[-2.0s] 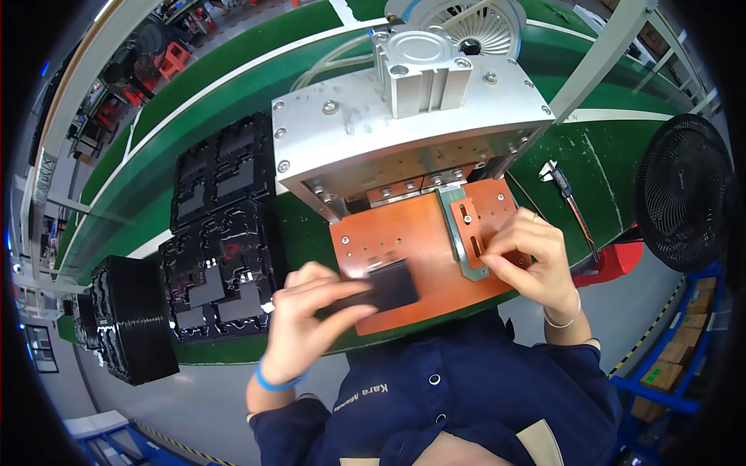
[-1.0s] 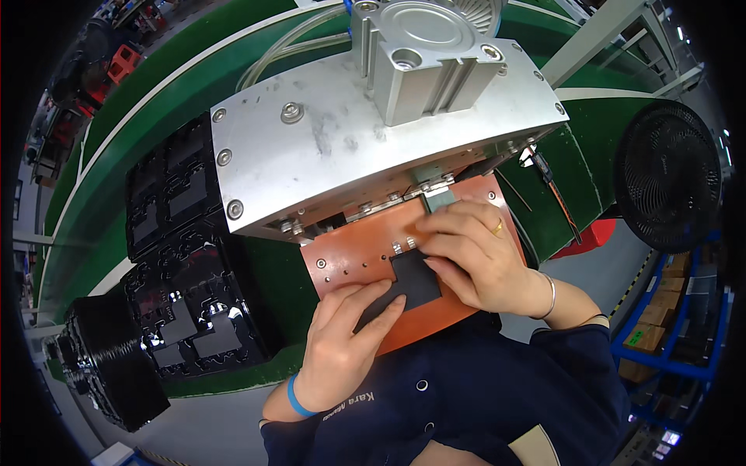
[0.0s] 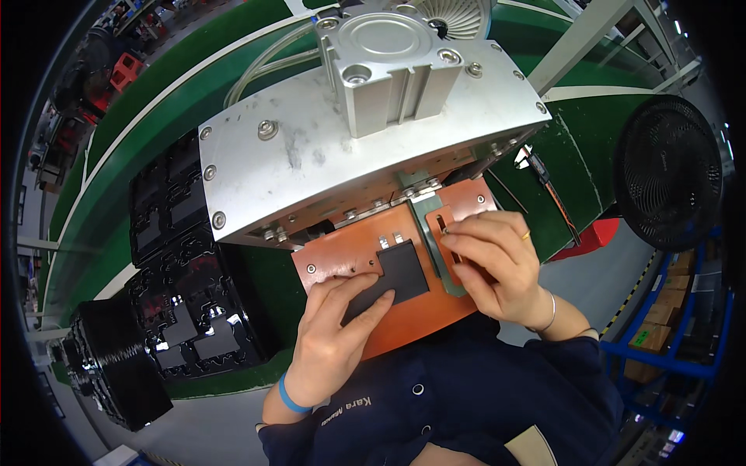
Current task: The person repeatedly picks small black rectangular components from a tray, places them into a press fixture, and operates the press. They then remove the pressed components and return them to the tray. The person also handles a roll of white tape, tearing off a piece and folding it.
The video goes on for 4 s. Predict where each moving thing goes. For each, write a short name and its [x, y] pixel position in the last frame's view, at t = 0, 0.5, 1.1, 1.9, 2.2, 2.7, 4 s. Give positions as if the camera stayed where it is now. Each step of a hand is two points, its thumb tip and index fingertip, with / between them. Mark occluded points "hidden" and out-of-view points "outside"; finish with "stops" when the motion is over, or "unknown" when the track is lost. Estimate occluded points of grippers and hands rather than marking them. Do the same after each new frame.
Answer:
black L-shaped component: [393, 278] [389, 244] [387, 245] [387, 243] [398, 263] [291, 302] [149, 299]
left hand: [366, 321]/[390, 295] [366, 287]/[384, 260] [366, 291]/[384, 263] [365, 288]/[383, 260] [367, 312]/[389, 287] [241, 328]/[216, 303] [185, 345]/[177, 336]
right hand: [450, 268]/[445, 240] [440, 300]/[430, 263] [434, 317]/[420, 271] [432, 306]/[422, 263] [457, 265]/[446, 224] [346, 327]/[321, 300] [461, 294]/[451, 285]

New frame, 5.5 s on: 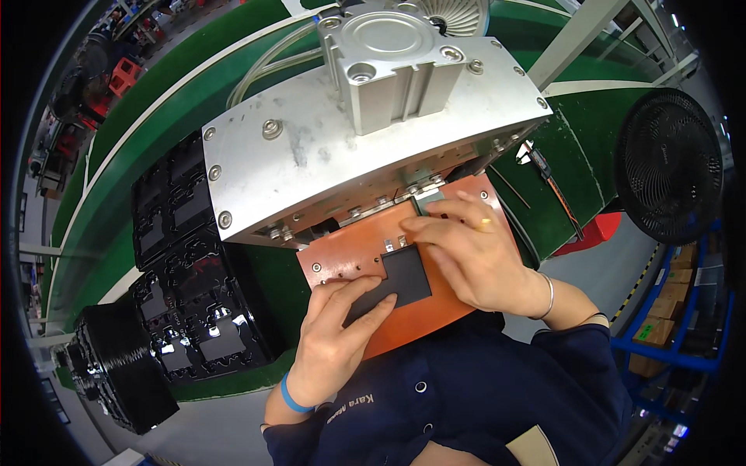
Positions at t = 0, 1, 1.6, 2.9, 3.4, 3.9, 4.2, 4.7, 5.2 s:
black L-shaped component: [396, 281] [396, 246] [393, 239] [394, 239] [396, 266] [181, 275] [202, 262] [204, 270] [204, 270]
left hand: [372, 321]/[391, 296] [373, 287]/[389, 261] [371, 285]/[389, 258] [366, 285]/[391, 252] [374, 327]/[362, 290] [169, 292]/[166, 279] [190, 274]/[187, 265] [198, 305]/[183, 286] [199, 326]/[187, 311]
right hand: [435, 252]/[423, 235] [443, 280]/[439, 259] [436, 298]/[440, 278] [471, 266]/[487, 272] [417, 274]/[430, 276] [441, 284]/[444, 273] [621, 59]/[635, 58] unknown

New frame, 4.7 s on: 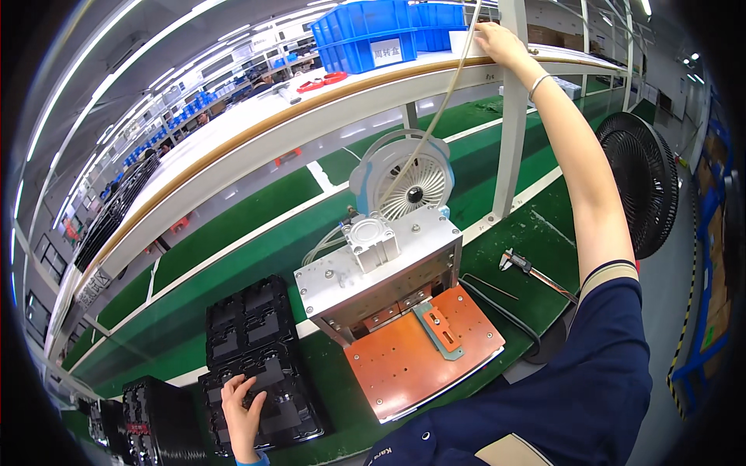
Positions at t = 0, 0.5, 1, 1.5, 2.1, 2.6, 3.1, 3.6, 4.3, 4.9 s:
roll of white tape: [469, 42] [521, 56] [449, 243] [446, 241] [454, 236] [455, 230] [460, 240] [445, 224] [460, 242] [518, 75]
larger piece of white tape: hidden hidden hidden hidden hidden hidden hidden hidden [388, 260] [399, 392]
left hand: [262, 397]/[252, 381] [270, 392]/[265, 378] [422, 268]/[402, 236] [403, 261]/[398, 250] [425, 281]/[419, 272] [407, 274]/[399, 269] [418, 237]/[412, 219] [403, 229]/[405, 217] [415, 247]/[410, 240] [424, 394]/[412, 407]
right hand: [473, 35]/[473, 27] [515, 50]/[523, 47] [480, 262]/[481, 243] [467, 261]/[468, 243] [474, 266]/[476, 248] [455, 235]/[445, 210] [447, 220]/[431, 208] [434, 216]/[437, 206] [434, 216]/[437, 226] [525, 68]/[525, 65]

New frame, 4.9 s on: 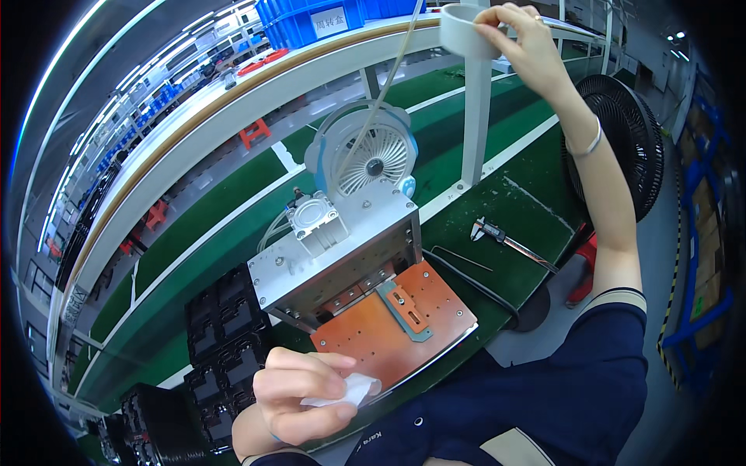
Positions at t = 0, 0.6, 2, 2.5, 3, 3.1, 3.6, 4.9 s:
roll of white tape: [471, 31] [425, 5] hidden hidden hidden hidden hidden hidden
larger piece of white tape: [347, 391] [351, 369] [317, 331] [235, 325] [242, 291] [244, 295] [251, 280] [255, 316]
smaller piece of white tape: hidden hidden hidden [311, 293] [316, 326] [319, 333] [319, 322] [319, 313]
left hand: [379, 390]/[358, 410] [347, 364]/[334, 365] [315, 342]/[309, 328] [312, 366]/[219, 326] [307, 334]/[212, 287] [312, 340]/[214, 292] [315, 333]/[221, 276] [326, 331]/[215, 325]
right hand: [482, 26]/[484, 23] outside [331, 332]/[324, 331] [326, 295]/[303, 296] [336, 331]/[310, 254] [354, 318]/[333, 233] [337, 322]/[332, 272] [336, 319]/[338, 276]

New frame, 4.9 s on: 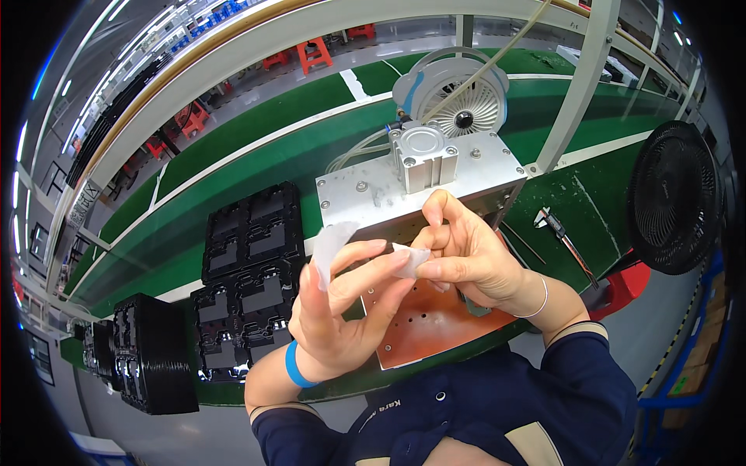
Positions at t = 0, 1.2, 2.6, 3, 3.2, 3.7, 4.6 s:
larger piece of white tape: [330, 246] [318, 207] [312, 189] [336, 250] [365, 262] [411, 338] [360, 229]
smaller piece of white tape: [410, 260] [409, 276] [416, 284] [419, 260] [425, 265] [409, 264] [413, 252]
left hand: [398, 280]/[288, 252] [391, 284]/[276, 201] [398, 289]/[274, 187] [407, 291]/[301, 258] [417, 283]/[349, 267] [427, 355]/[423, 318] [407, 271]/[324, 214]
right hand: [426, 271]/[435, 221] [420, 278]/[446, 229] [429, 291]/[441, 235] [437, 276]/[441, 226] [432, 274]/[438, 230] [418, 267]/[430, 244] [423, 260]/[431, 241]

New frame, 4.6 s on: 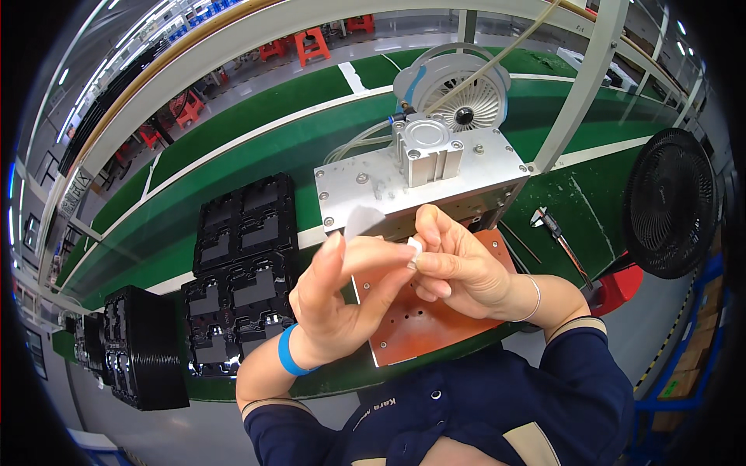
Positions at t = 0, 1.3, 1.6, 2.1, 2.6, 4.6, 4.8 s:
larger piece of white tape: [361, 221] [401, 237] [400, 252] [411, 228] [411, 233] [425, 259] [423, 257]
smaller piece of white tape: [415, 247] [417, 221] [413, 228] [405, 203] hidden hidden hidden
left hand: [407, 267]/[327, 204] [383, 268]/[349, 195] [400, 278]/[380, 226] [385, 255]/[386, 219] [382, 269]/[389, 225] [402, 275]/[401, 270] [401, 272]/[398, 265]
right hand: [425, 255]/[432, 236] [416, 260]/[415, 256] [412, 265]/[411, 259] [439, 251]/[420, 170] [439, 249]/[412, 186] [434, 270]/[422, 213] [433, 263]/[419, 222]

